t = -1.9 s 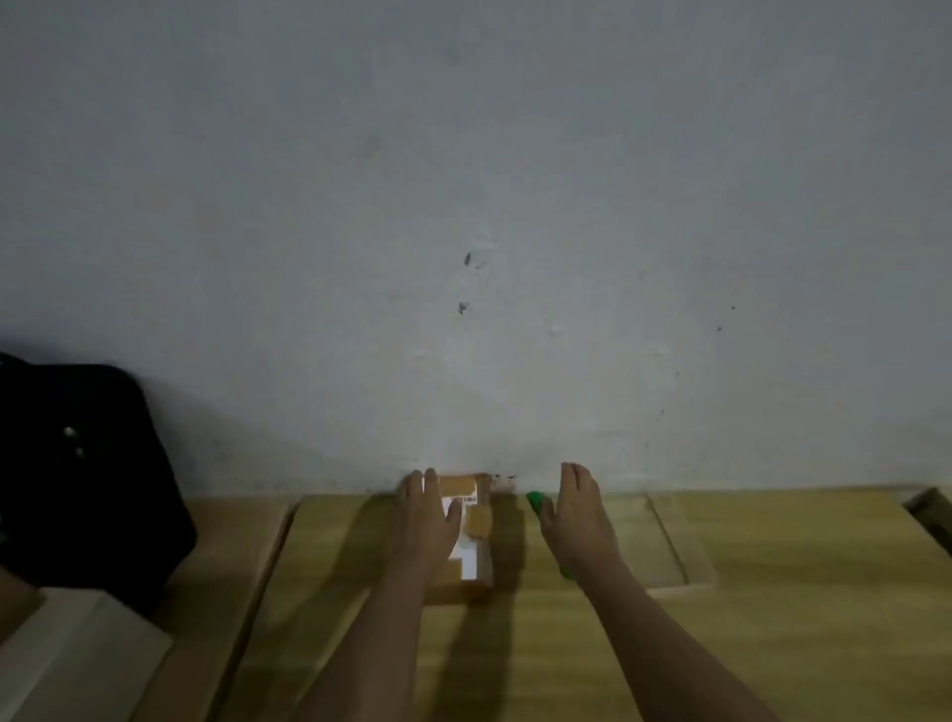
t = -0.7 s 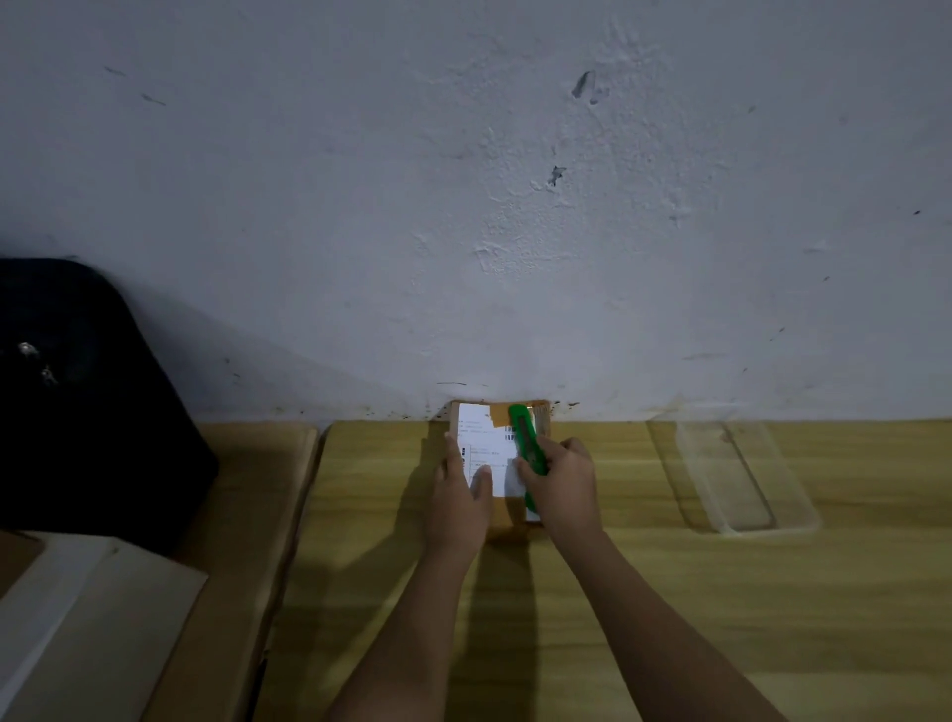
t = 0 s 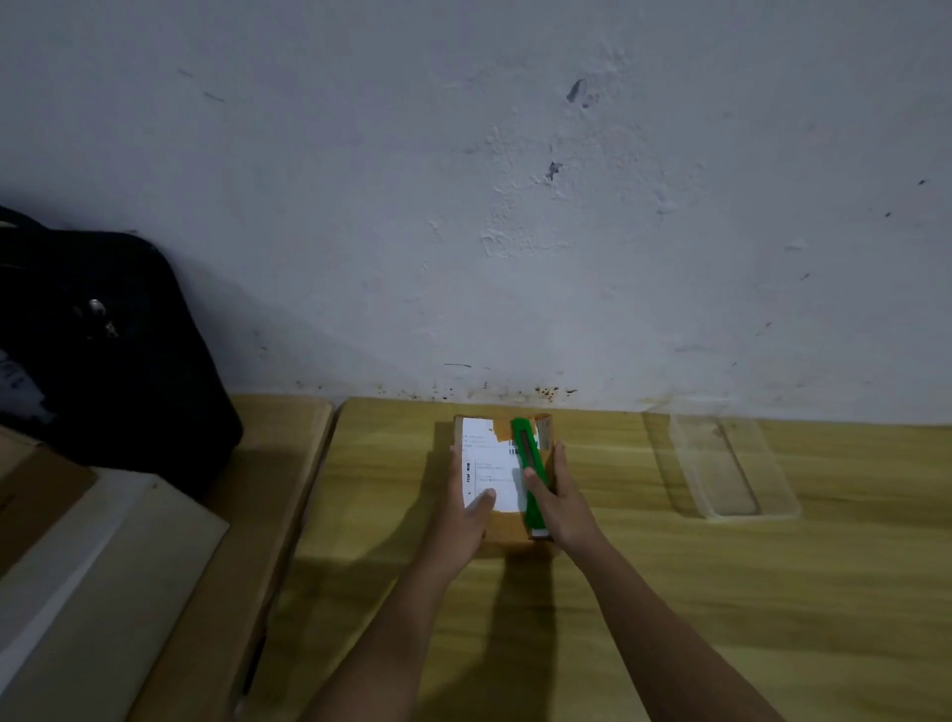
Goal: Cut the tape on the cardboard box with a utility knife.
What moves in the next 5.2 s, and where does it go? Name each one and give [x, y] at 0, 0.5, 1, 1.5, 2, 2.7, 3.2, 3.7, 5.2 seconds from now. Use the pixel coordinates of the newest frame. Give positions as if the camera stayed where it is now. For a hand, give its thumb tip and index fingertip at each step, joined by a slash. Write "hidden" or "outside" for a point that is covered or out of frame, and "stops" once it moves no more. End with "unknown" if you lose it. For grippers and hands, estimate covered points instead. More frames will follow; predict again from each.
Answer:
small cardboard box with white label: [501, 481] [572, 639] [551, 613] [526, 588] [526, 580] [537, 597] [561, 586] [588, 596] [619, 622]
green utility knife: [530, 473] [611, 626] [642, 575] [634, 562] [634, 557] [688, 578] [681, 562] [691, 578] [723, 581]
left hand: [495, 487]/[459, 439] [547, 672]/[508, 615] [505, 636]/[466, 595] [479, 580]/[434, 546] [479, 579]/[432, 553] [498, 603]/[441, 565] [557, 621]/[492, 585] [599, 636]/[530, 569] [571, 635]/[523, 581]
right hand: [526, 462]/[558, 430] [596, 654]/[634, 576] [649, 607]/[645, 541] [642, 577]/[632, 542] [649, 561]/[629, 539] [697, 595]/[695, 556] [694, 582]/[691, 548] [701, 595]/[697, 559] [734, 603]/[726, 567]

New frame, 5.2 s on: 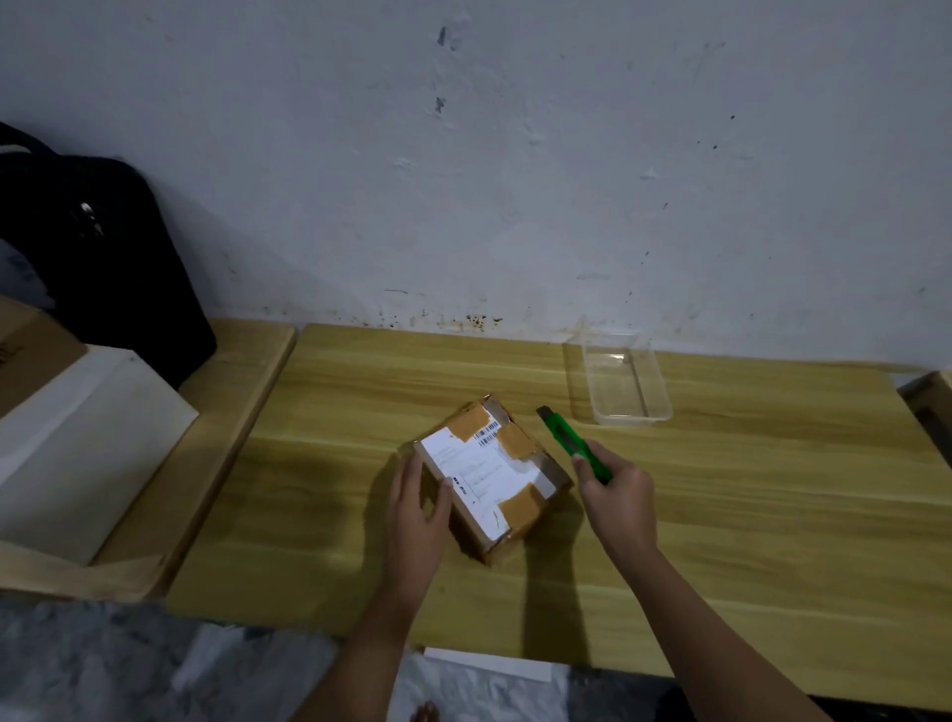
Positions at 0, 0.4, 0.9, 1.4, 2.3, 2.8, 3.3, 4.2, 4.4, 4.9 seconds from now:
small cardboard box with white label: [491, 476] [493, 473] [473, 452] [473, 465] [473, 469] [472, 469] [476, 471] [441, 427] [437, 409] [437, 397]
green utility knife: [576, 447] [553, 418] [577, 430] [573, 463] [549, 462] [563, 505] [601, 480] [559, 404] [544, 374] [529, 353]
left hand: [447, 477]/[416, 442] [471, 457]/[469, 412] [443, 445]/[417, 418] [469, 492]/[420, 450] [492, 505]/[413, 456] [492, 506]/[413, 458] [463, 503]/[400, 483] [395, 408]/[367, 399] [398, 377]/[376, 363] [406, 363]/[389, 343]
right hand: [577, 458]/[581, 437] [557, 433]/[564, 415] [577, 444]/[587, 422] [574, 471]/[575, 445] [557, 469]/[553, 446] [569, 515]/[562, 482] [597, 490]/[602, 456] [563, 421]/[570, 399] [547, 391]/[556, 374] [534, 368]/[542, 353]

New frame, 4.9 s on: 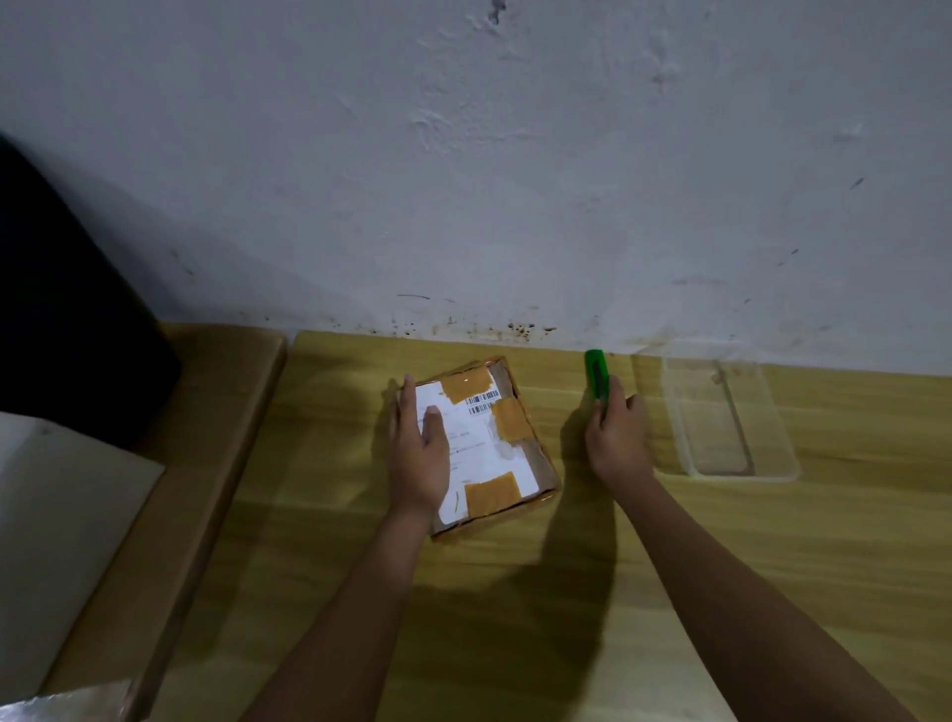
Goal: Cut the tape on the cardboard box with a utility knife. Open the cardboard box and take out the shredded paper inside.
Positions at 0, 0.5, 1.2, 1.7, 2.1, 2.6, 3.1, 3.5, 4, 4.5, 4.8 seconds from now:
small cardboard box with white label: [476, 448] [477, 447] [476, 476] [544, 604] [565, 617] [576, 645] [571, 587] [576, 589] [587, 612] stops
green utility knife: [599, 386] [597, 387] [615, 400] stops
left hand: [433, 404]/[408, 373] [432, 405]/[406, 373] [433, 553]/[395, 502] [453, 565]/[436, 520] [472, 572]/[461, 527] [477, 575]/[465, 530] [476, 569]/[466, 523] [482, 568]/[475, 521] [567, 609]/[551, 530] [575, 652]/[559, 533] [561, 644]/[557, 556]
right hand: [601, 398]/[609, 373] [602, 401]/[617, 384] [535, 408]/[518, 391] [627, 638]/[658, 633] [623, 677]/[619, 660] [646, 603]/[638, 604] [610, 416]/[608, 375] [624, 492]/[635, 442] [614, 625]/[608, 536] [580, 651]/[573, 524] [587, 624]/[581, 549]

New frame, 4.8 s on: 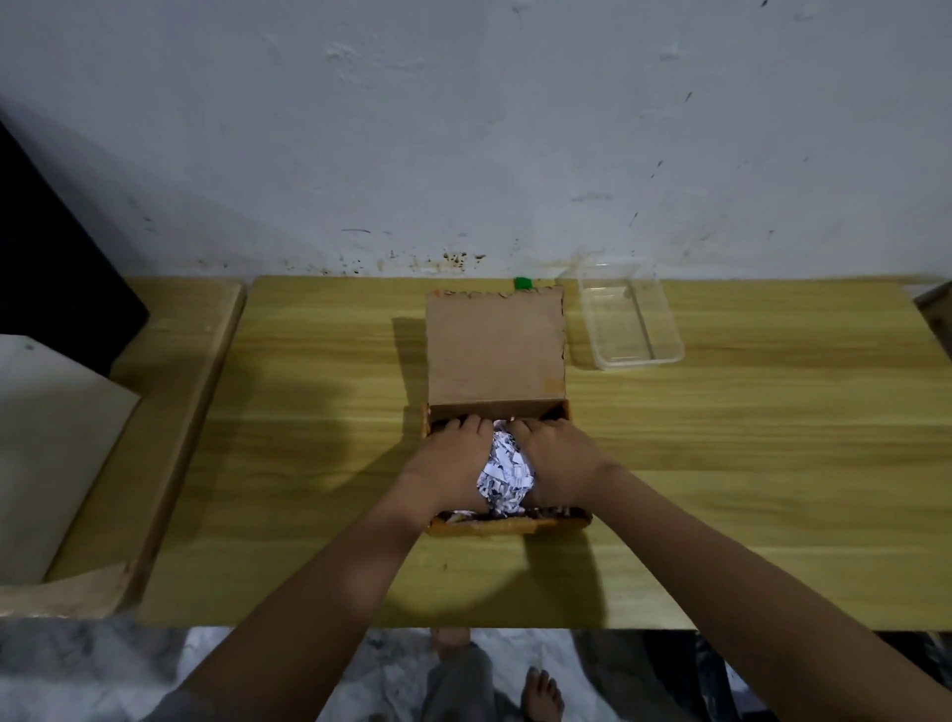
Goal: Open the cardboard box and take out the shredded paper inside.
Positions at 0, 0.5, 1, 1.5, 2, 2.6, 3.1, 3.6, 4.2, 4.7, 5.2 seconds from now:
large bunch of shredded white paper: [504, 470] [508, 468] [508, 469] [514, 452] [510, 467] [514, 454] [516, 437] [611, 409] [791, 492] [786, 484] [810, 491]
left hand: [493, 500]/[489, 435] [494, 498]/[489, 437] [499, 502]/[491, 432] [511, 489]/[497, 405] [508, 501]/[499, 411] [508, 491]/[504, 403] [509, 479]/[502, 382] [597, 448]/[607, 360] [794, 512]/[788, 450] [791, 509]/[786, 438] [779, 484]/[786, 430]
right hand: [511, 480]/[507, 426] [513, 470]/[518, 432] [534, 464]/[524, 432] [534, 451]/[527, 416] [534, 467]/[525, 424] [523, 464]/[524, 414] [518, 454]/[518, 396] [614, 427]/[616, 379] [816, 513]/[809, 463] [815, 496]/[793, 429] [860, 488]/[849, 423]

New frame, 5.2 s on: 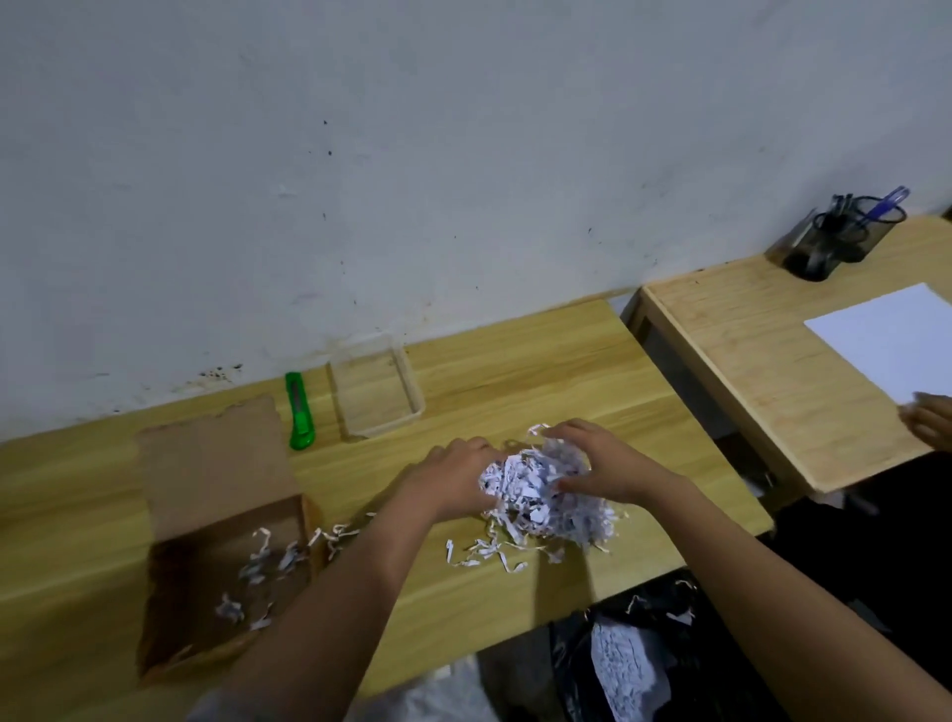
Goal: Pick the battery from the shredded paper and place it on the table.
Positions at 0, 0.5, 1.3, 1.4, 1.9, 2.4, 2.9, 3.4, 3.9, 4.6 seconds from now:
small clump of paper shreds: [250, 588] [250, 588] [250, 588] [250, 588] [238, 620] [224, 612] [203, 577] [191, 578] [193, 576] [192, 598]
left hand: [500, 499]/[506, 450] [197, 496]/[202, 486] [155, 557]/[165, 533] [154, 557]/[164, 533] [154, 558]/[161, 532] [151, 558]/[160, 533] [154, 559]/[162, 534] [156, 560]/[166, 535] stops
right hand: [551, 483]/[541, 431] [300, 517]/[293, 487] [283, 549]/[264, 536] [283, 554]/[266, 545] [283, 611]/[292, 626] [250, 565]/[222, 589] [238, 583]/[206, 586] [240, 578]/[214, 574] [189, 611]/[209, 550] [196, 608]/[186, 604]

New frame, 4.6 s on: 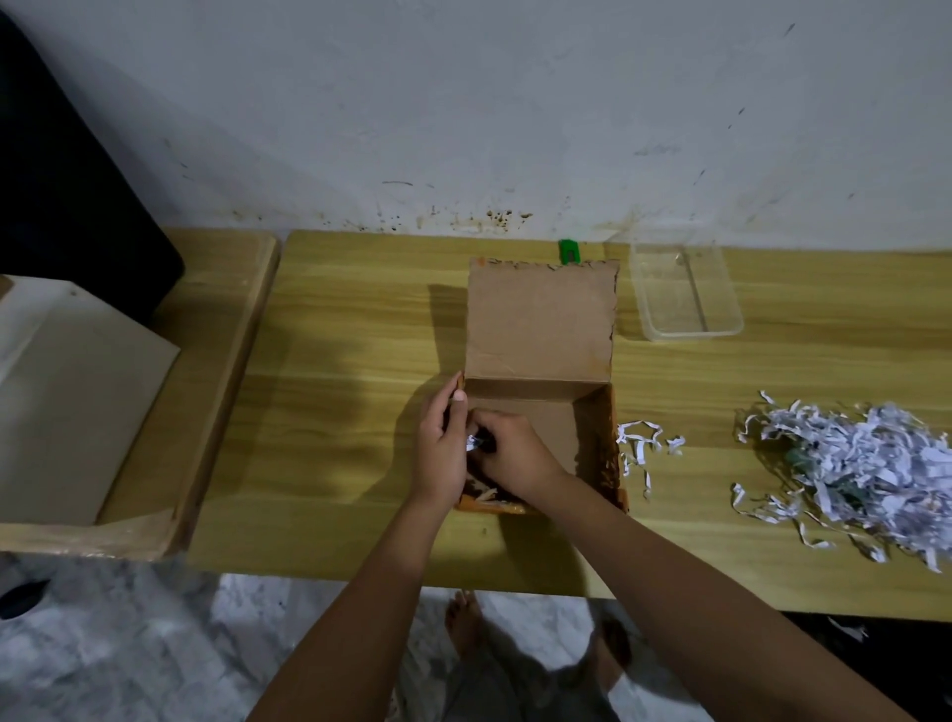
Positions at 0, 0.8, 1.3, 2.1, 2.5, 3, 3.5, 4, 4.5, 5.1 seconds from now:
large bunch of shredded white paper: [860, 473] [860, 473] [860, 473] [860, 473] [860, 473] [860, 473] [860, 473] [860, 473] [860, 473] [829, 472]
small clump of paper shreds: [478, 441] [711, 431] [725, 434] [725, 434] [725, 434] [725, 434] [725, 434] [725, 434] [725, 434] hidden
left hand: [461, 390]/[463, 368] [459, 393]/[462, 372] [459, 392]/[458, 372] [459, 390]/[458, 368] [465, 390]/[462, 370] [460, 393]/[457, 373] [459, 392]/[455, 371] [459, 391]/[455, 372] [461, 394]/[455, 372] [825, 439]/[825, 410]
right hand: [477, 450]/[470, 444] [705, 446]/[709, 421] [574, 405]/[569, 388] [480, 453]/[478, 433] [503, 447]/[483, 446] [649, 429]/[643, 422] [630, 447]/[622, 446] [691, 446]/[689, 430] [669, 465]/[658, 454] [908, 436]/[893, 413]

